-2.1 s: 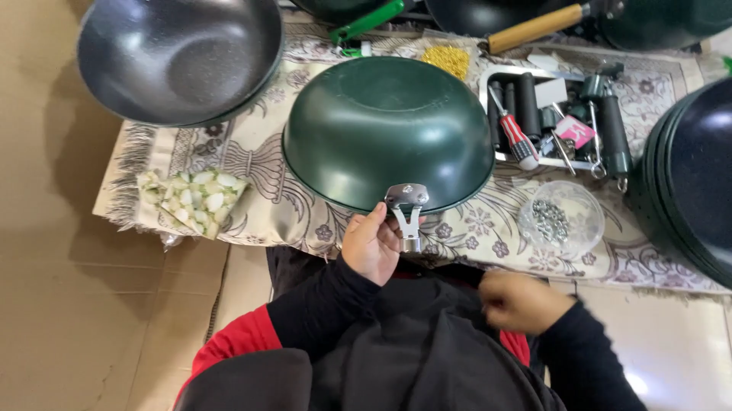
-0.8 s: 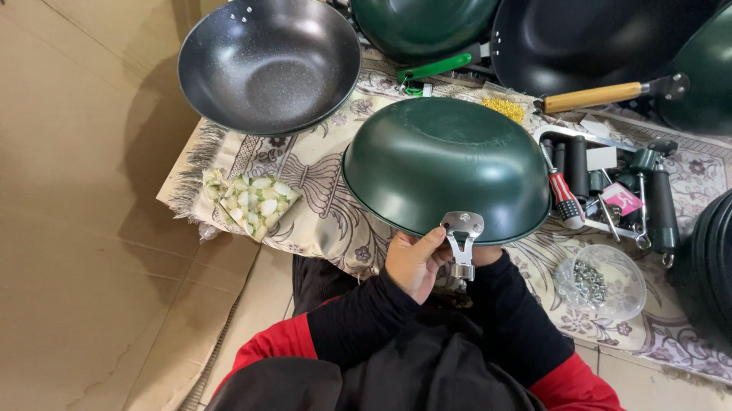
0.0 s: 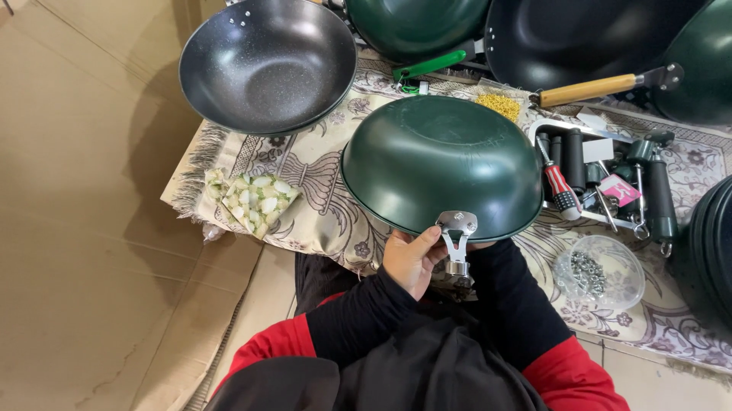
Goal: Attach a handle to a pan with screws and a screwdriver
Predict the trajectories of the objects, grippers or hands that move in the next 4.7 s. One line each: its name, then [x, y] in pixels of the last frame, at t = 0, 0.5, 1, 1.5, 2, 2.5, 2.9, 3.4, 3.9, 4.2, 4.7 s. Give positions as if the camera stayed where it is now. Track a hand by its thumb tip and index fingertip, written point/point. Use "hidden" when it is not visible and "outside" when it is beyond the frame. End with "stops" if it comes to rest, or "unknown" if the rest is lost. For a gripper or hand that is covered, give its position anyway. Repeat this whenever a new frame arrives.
metal handle bracket: [456, 240] [457, 240] [459, 243] [450, 245] [453, 245] [438, 250] [442, 252] [444, 257] [442, 254] [448, 254] [460, 258]
small silver nut: hidden hidden hidden hidden hidden hidden hidden hidden hidden [585, 252] [471, 249]
left hand: [442, 230]/[433, 219] [443, 231]/[436, 222] [444, 231]/[436, 220] [441, 230]/[434, 217] [442, 234]/[432, 219] [432, 241]/[422, 222] [434, 245]/[426, 226] [436, 246]/[427, 226] [434, 245]/[425, 226] [437, 243]/[434, 228] [449, 251]/[444, 234]
right hand: [472, 298]/[482, 287] [476, 318]/[486, 301] [434, 222]/[445, 193] [456, 258]/[458, 228] [455, 232]/[462, 217] [474, 274]/[471, 256] [609, 258]/[611, 254] [598, 266]/[597, 272] [598, 267]/[605, 264] [588, 256]/[592, 257] [473, 252]/[469, 248]

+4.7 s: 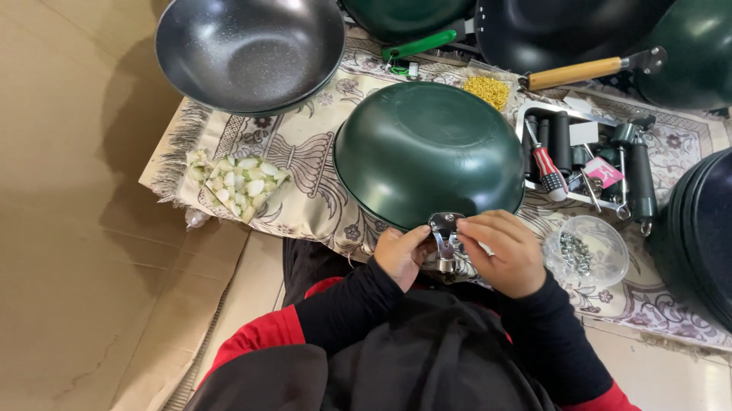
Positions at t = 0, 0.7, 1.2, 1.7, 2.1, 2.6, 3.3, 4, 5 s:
small silver nut: [457, 226] hidden hidden [430, 224] stops
right hand: [459, 230]/[455, 225] [432, 229]/[422, 221] [431, 226]/[429, 223] [432, 225]/[435, 225] stops

